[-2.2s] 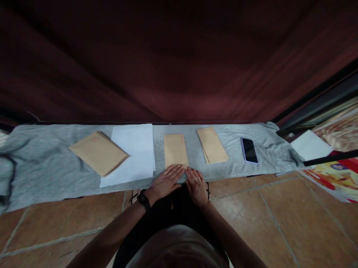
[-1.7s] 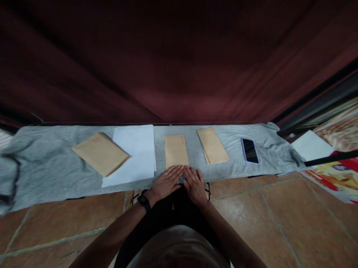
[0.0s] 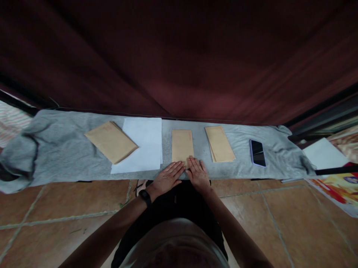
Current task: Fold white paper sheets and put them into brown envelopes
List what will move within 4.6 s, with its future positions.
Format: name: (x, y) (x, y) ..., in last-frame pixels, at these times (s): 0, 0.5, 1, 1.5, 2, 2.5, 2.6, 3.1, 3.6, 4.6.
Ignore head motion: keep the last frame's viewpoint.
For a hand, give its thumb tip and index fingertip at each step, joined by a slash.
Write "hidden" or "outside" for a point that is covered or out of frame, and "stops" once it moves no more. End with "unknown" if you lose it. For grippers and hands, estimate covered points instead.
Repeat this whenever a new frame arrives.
left hand: (181, 182)/(186, 168) (181, 181)/(186, 167) (178, 181)/(182, 168) (174, 172)/(178, 167) (169, 171)/(177, 166) (172, 172)/(178, 167) (172, 172)/(178, 167) (171, 171)/(179, 165) (187, 173)/(191, 163) (193, 151)/(194, 142)
right hand: (187, 171)/(187, 159) (186, 173)/(186, 161) (190, 176)/(190, 163) (191, 175)/(191, 163) (190, 175)/(191, 163) (184, 178)/(184, 166) (185, 178)/(184, 166) (187, 177)/(186, 165) stops

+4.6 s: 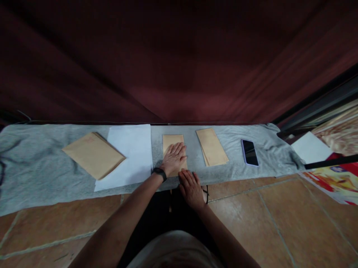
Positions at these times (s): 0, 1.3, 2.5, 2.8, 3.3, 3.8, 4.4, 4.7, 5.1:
brown envelope: (175, 153) (175, 154) (174, 154) (175, 154) (175, 155) (175, 155) (176, 149) (182, 153) (176, 155)
left hand: (185, 157)/(186, 147) (184, 160)/(186, 150) (170, 184)/(175, 173) (169, 187)/(170, 175) (166, 175)/(165, 166) (168, 173)/(168, 170) (172, 168)/(170, 164) (178, 173)/(175, 167) (172, 171)/(168, 162)
right hand: (181, 185)/(179, 173) (181, 185)/(179, 174) (186, 185)/(185, 173) (187, 185)/(185, 173) (186, 184)/(184, 173) (185, 182)/(183, 173) (186, 173)/(183, 169) (183, 174)/(181, 176) (182, 180)/(179, 178)

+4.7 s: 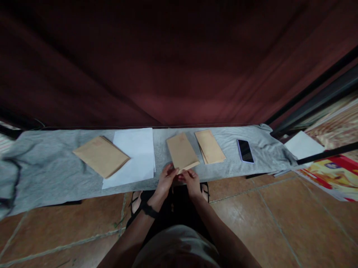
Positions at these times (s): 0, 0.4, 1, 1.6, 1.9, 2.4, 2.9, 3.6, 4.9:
left hand: (179, 169)/(176, 165) (173, 169)/(170, 161) (183, 177)/(183, 166) (184, 166)/(187, 158) (185, 154)/(187, 146) (184, 147)/(185, 140) (183, 160)/(185, 151) (178, 184)/(180, 171) (184, 167)/(181, 158)
right hand: (183, 170)/(182, 173) (183, 176)/(180, 175) (181, 182)/(179, 170) (183, 180)/(182, 170) (183, 180)/(182, 168) (183, 180)/(182, 168) (183, 180)/(181, 169) (183, 180)/(182, 169) (190, 171)/(187, 164)

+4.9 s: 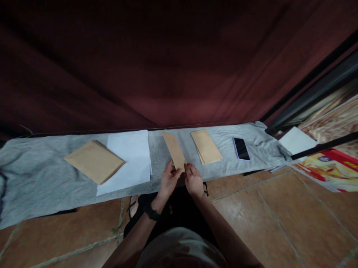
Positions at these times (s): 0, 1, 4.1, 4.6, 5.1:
brown envelope: (175, 150) (206, 146) stops
white paper sheet: (127, 160) (127, 160) (126, 161) (131, 165) (174, 163)
left hand: (181, 169)/(177, 160) (178, 173)/(180, 170) unknown
right hand: (187, 173)/(184, 165) (211, 157)/(209, 164) (140, 187)/(138, 176) (158, 179)/(149, 177) (200, 186)/(190, 178)

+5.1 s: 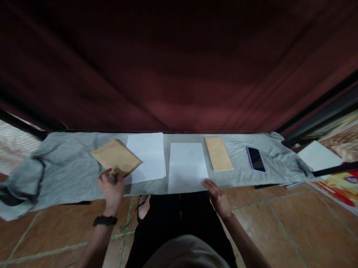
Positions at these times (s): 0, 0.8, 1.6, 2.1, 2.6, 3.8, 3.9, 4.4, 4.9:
left hand: (128, 175)/(121, 168) (195, 168)/(197, 160) (181, 145)/(181, 138) (191, 183)/(194, 172) (176, 188)/(182, 183) (171, 171)/(171, 175) (171, 167)/(171, 172) (171, 162)/(170, 166) (172, 161)/(169, 163)
right hand: (212, 193)/(203, 183) (206, 184)/(200, 175) (207, 185)/(199, 175) (206, 185)/(200, 176) (208, 189)/(202, 182) (207, 169)/(205, 174) (206, 167)/(205, 173) (204, 166)/(205, 163) (203, 166)/(202, 162)

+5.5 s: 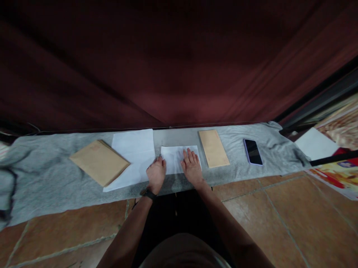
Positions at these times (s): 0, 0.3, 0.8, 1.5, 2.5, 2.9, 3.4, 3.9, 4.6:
left hand: (164, 161)/(162, 162) (163, 161)/(161, 160) (185, 160)/(182, 151) (175, 160)/(175, 150) (176, 165)/(170, 155) (174, 178)/(170, 167) (174, 178)/(170, 166) (182, 161)/(179, 151) (177, 166)/(173, 156)
right hand: (183, 162)/(184, 152) (181, 164)/(183, 154) (184, 164)/(183, 154) (177, 156)/(178, 149) (190, 160)/(195, 151) (190, 160)/(195, 151) (181, 169)/(182, 158) (183, 168)/(182, 158) (191, 173)/(196, 162)

